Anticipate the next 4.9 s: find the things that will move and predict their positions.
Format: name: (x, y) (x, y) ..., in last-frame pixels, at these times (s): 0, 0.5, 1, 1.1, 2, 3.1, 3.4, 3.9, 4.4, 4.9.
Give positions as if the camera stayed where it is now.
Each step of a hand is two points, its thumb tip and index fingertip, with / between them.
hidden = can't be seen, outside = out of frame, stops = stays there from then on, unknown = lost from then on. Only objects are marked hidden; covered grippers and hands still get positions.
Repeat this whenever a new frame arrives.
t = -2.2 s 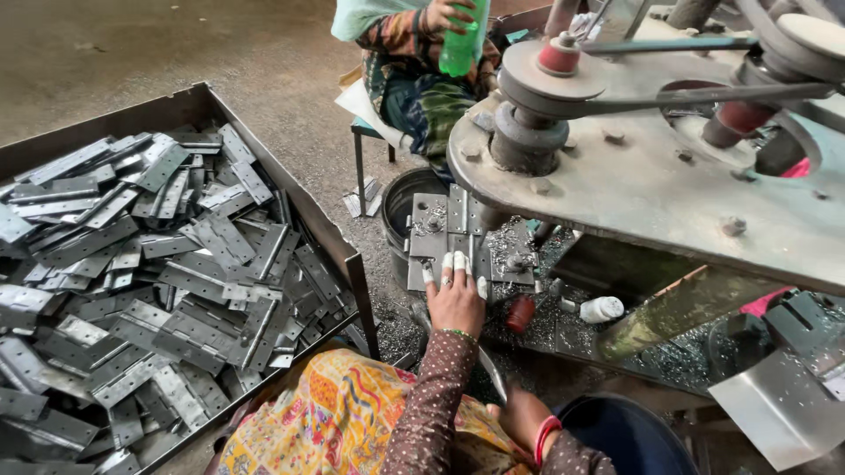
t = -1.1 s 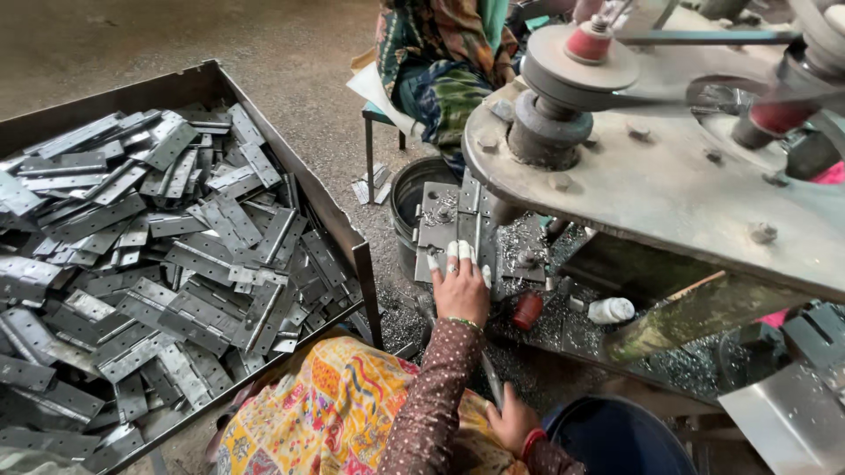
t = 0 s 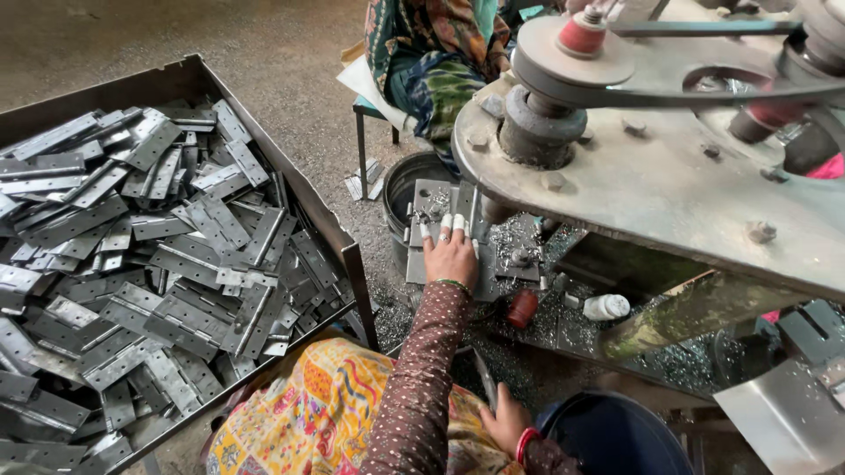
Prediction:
metal machine lever handle: (486, 380) (497, 362) (496, 358) (494, 357) (490, 377) (493, 374) (495, 372) (495, 364) (500, 350) (492, 362)
steel hinge: (466, 214) (481, 283) (456, 253) (457, 255) (469, 257) (472, 240) (474, 231) (473, 217) stops
left hand: (464, 247)/(463, 241) (474, 317)/(470, 297) (484, 275)/(485, 262) (473, 279)/(472, 257) (482, 288)/(467, 271) (474, 275)/(469, 258) (477, 261)/(474, 252) (471, 249)/(469, 241) (476, 255)/(473, 249) (469, 253)/(465, 245)
right hand: (479, 402)/(500, 377) (505, 374)/(515, 352) (509, 373)/(518, 354) (509, 372)/(517, 354) (485, 403)/(506, 374) (486, 400)/(509, 374) (490, 399)/(515, 375) (493, 402)/(517, 383) (493, 390)/(514, 375) (489, 391)/(510, 368)

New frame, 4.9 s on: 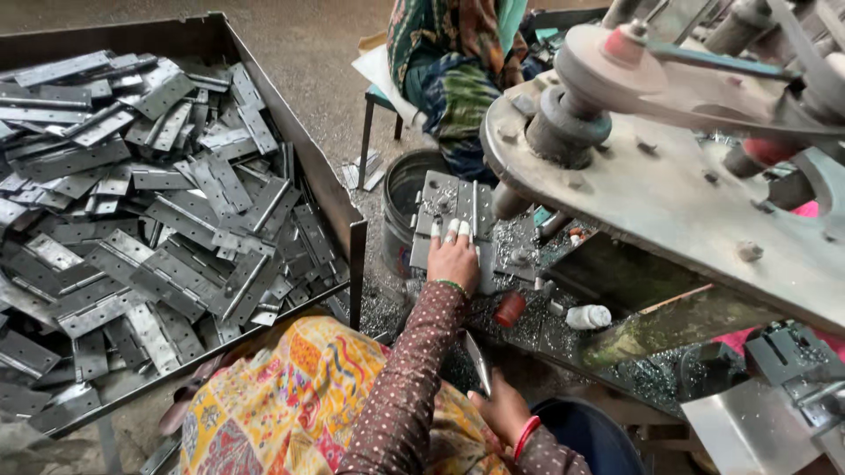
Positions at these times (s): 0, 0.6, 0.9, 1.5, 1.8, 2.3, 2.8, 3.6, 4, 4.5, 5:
metal machine lever handle: (478, 363) (472, 368) (472, 366) (499, 358) (506, 369) (503, 362) (482, 362) (474, 365) (471, 374) (479, 365) (479, 359)
steel hinge: (473, 214) (469, 216) (476, 210) (480, 213) (480, 213) (480, 213) (480, 213) (475, 197) (481, 198) (481, 186) hidden
steel hinge: (244, 286) (244, 286) (244, 286) (244, 286) (248, 283) (273, 281) (469, 257) (471, 251) (474, 252) (476, 238) (474, 231)
left hand: (470, 251)/(467, 243) (467, 253)/(462, 247) (470, 250)/(466, 242) (326, 271)/(309, 249) (246, 299)/(236, 274) (251, 295)/(232, 278) (474, 281)/(448, 254) (468, 283)/(462, 262) (468, 280)/(464, 262) (469, 271)/(465, 260) (468, 263)/(462, 250)
right hand: (472, 391)/(494, 370) (467, 393)/(490, 372) (466, 390)/(485, 374) (491, 389)/(500, 386) (492, 392)/(503, 383) (492, 387)/(503, 386) (474, 389)/(490, 384) (468, 395)/(490, 382) (465, 396)/(485, 376) (472, 392)/(493, 381) (469, 386)/(488, 371)

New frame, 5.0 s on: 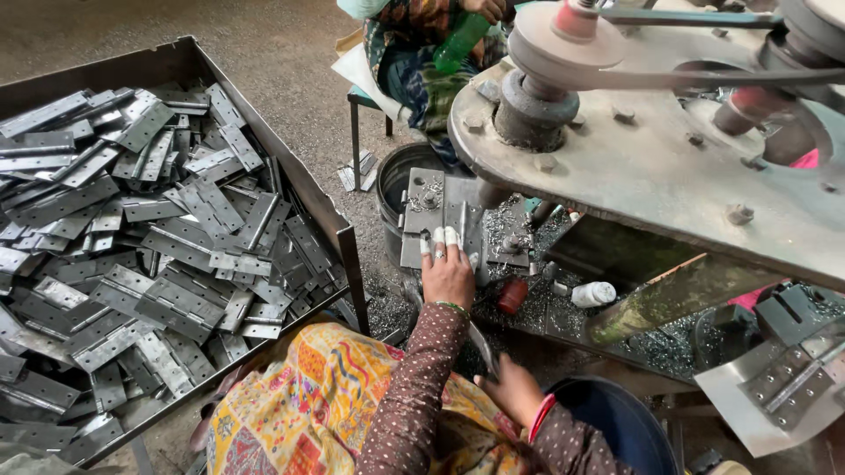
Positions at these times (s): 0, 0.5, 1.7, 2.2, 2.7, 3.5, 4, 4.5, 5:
metal machine lever handle: (486, 354) (486, 350) (484, 350) (489, 353) (489, 353) (481, 366) (480, 375) (484, 368) (480, 367)
steel hinge: (462, 230) (465, 226) (464, 229) (461, 279) (443, 253) (464, 244) (462, 236) (466, 222) (466, 217)
left hand: (461, 261)/(454, 248) (464, 264)/(460, 255) (460, 270)/(459, 259) (475, 289)/(474, 280) (449, 271)/(429, 248) (469, 280)/(459, 259) (460, 272)/(453, 255) (466, 256)/(459, 243) (466, 260)/(462, 247)
right hand: (478, 383)/(496, 365) (482, 384)/(502, 361) (487, 373)/(505, 355) (488, 369)/(500, 351) (487, 376)/(503, 352) (477, 397)/(495, 375) (473, 399)/(491, 375) (478, 394)/(498, 371) (478, 392)/(498, 368)

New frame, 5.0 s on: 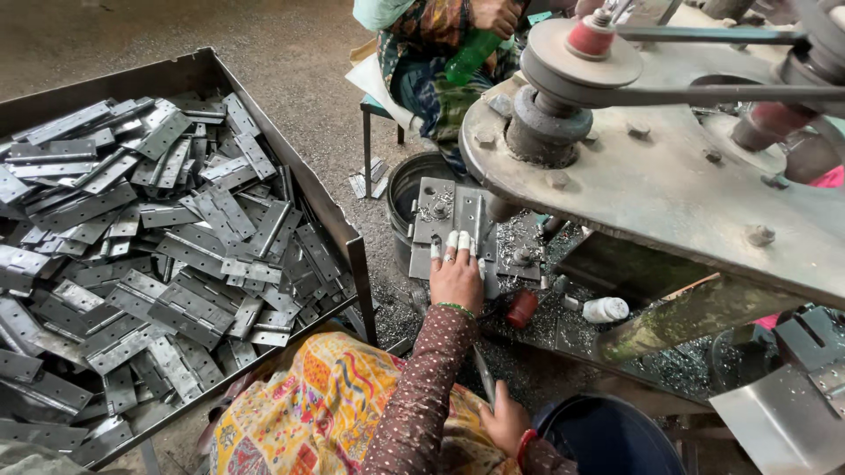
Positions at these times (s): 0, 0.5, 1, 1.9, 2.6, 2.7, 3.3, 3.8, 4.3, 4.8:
metal machine lever handle: (485, 376) (487, 373) (489, 362) (503, 374) (497, 372) (494, 372) (489, 364) (488, 366) (487, 373) (485, 376)
steel hinge: (473, 226) (469, 215) (470, 212) (472, 217) (472, 217) (472, 217) (472, 217) (475, 203) stops
steel hinge: hidden hidden hidden (289, 276) (288, 278) (321, 260) (464, 257) (472, 256) stops
left hand: (472, 268)/(468, 256) (467, 255)/(465, 248) (467, 249)/(465, 245) (305, 275)/(288, 257) (288, 298)/(287, 284) (318, 295)/(318, 282) (476, 293)/(450, 263) (482, 297)/(467, 278) (474, 300)/(465, 281) (469, 299)/(462, 285)
right hand: (482, 402)/(503, 378) (486, 402)/(508, 377) (485, 397)/(504, 376) (497, 409)/(514, 393) (490, 404)/(510, 393) (487, 402)/(509, 392) (482, 397)/(505, 382) (482, 399)/(504, 384) (481, 399)/(500, 379) (479, 404)/(498, 381)

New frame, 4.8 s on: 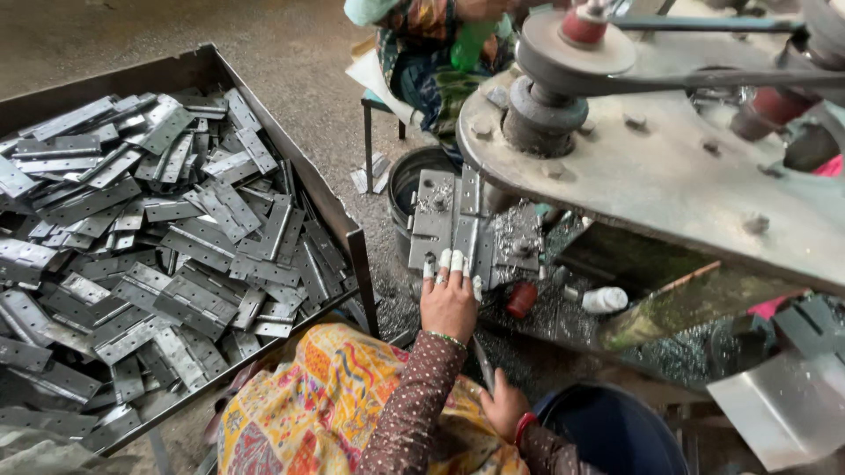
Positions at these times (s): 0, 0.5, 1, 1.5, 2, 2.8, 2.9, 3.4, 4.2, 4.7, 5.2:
metal machine lever handle: (485, 367) (481, 373) (484, 370) (487, 359) (487, 350) (485, 355) (486, 352) (486, 361) (484, 372) (487, 377) (492, 358)
steel hinge: (471, 245) (463, 234) (465, 221) (466, 207) (467, 216) (438, 251) (432, 249) (466, 249) (468, 233) (473, 222) (470, 220)
left hand: (467, 288)/(460, 275) (461, 273)/(457, 265) (464, 257)/(460, 243) (463, 244)/(462, 240) (462, 263)/(461, 254) (462, 276)/(460, 264) (451, 281)/(442, 262) (469, 275)/(461, 250) (463, 270)/(458, 250) (471, 273)/(465, 260) (481, 269)/(469, 251)
right hand: (479, 394)/(497, 372) (478, 393)/(496, 372) (479, 394)/(502, 368) (483, 391)/(504, 376) (495, 379)/(512, 360) (497, 371)/(509, 354) (497, 371)/(509, 353) (486, 385)/(501, 367) (478, 401)/(499, 374) (479, 400)/(500, 376) (483, 386)/(506, 370)

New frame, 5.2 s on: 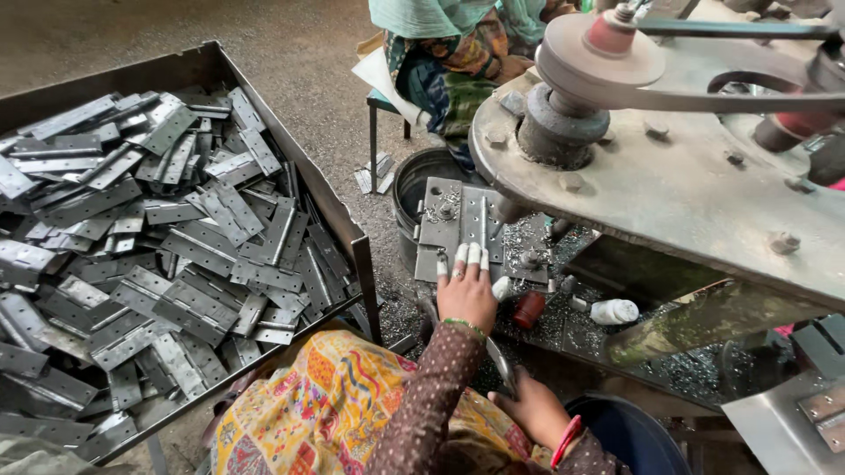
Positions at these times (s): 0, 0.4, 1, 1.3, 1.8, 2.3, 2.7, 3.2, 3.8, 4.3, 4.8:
metal machine lever handle: (500, 365) (489, 383) (503, 370) (494, 371) (512, 379) (513, 367) (514, 369) (504, 362) (501, 362) (498, 364) (496, 373)
steel hinge: (482, 227) (483, 217) (477, 213) (477, 213) (477, 213) (477, 213) (477, 213) (477, 213) (477, 213) (484, 196) hidden
steel hinge: (318, 276) (318, 276) (318, 276) (318, 276) (318, 276) (314, 274) (317, 280) (432, 297) (481, 262) (480, 250) (481, 242)
left hand: (492, 276)/(480, 257) (482, 259)/(473, 245) (470, 323)/(457, 301) (466, 332)/(450, 304) (415, 318)/(406, 302) (332, 300)/(300, 284) (324, 298)/(311, 290) (407, 321)/(410, 297) (480, 302)/(472, 278) (477, 283)/(470, 266) (476, 282)/(472, 268)
right hand: (491, 394)/(514, 378) (487, 407)/(508, 384) (487, 376)/(494, 358) (466, 371)/(473, 357) (542, 368)/(558, 350) (521, 396)/(523, 397) (520, 397)/(523, 397) (510, 389)/(518, 371) (504, 386)/(520, 378) (497, 397)/(517, 384) (495, 405)/(518, 383)

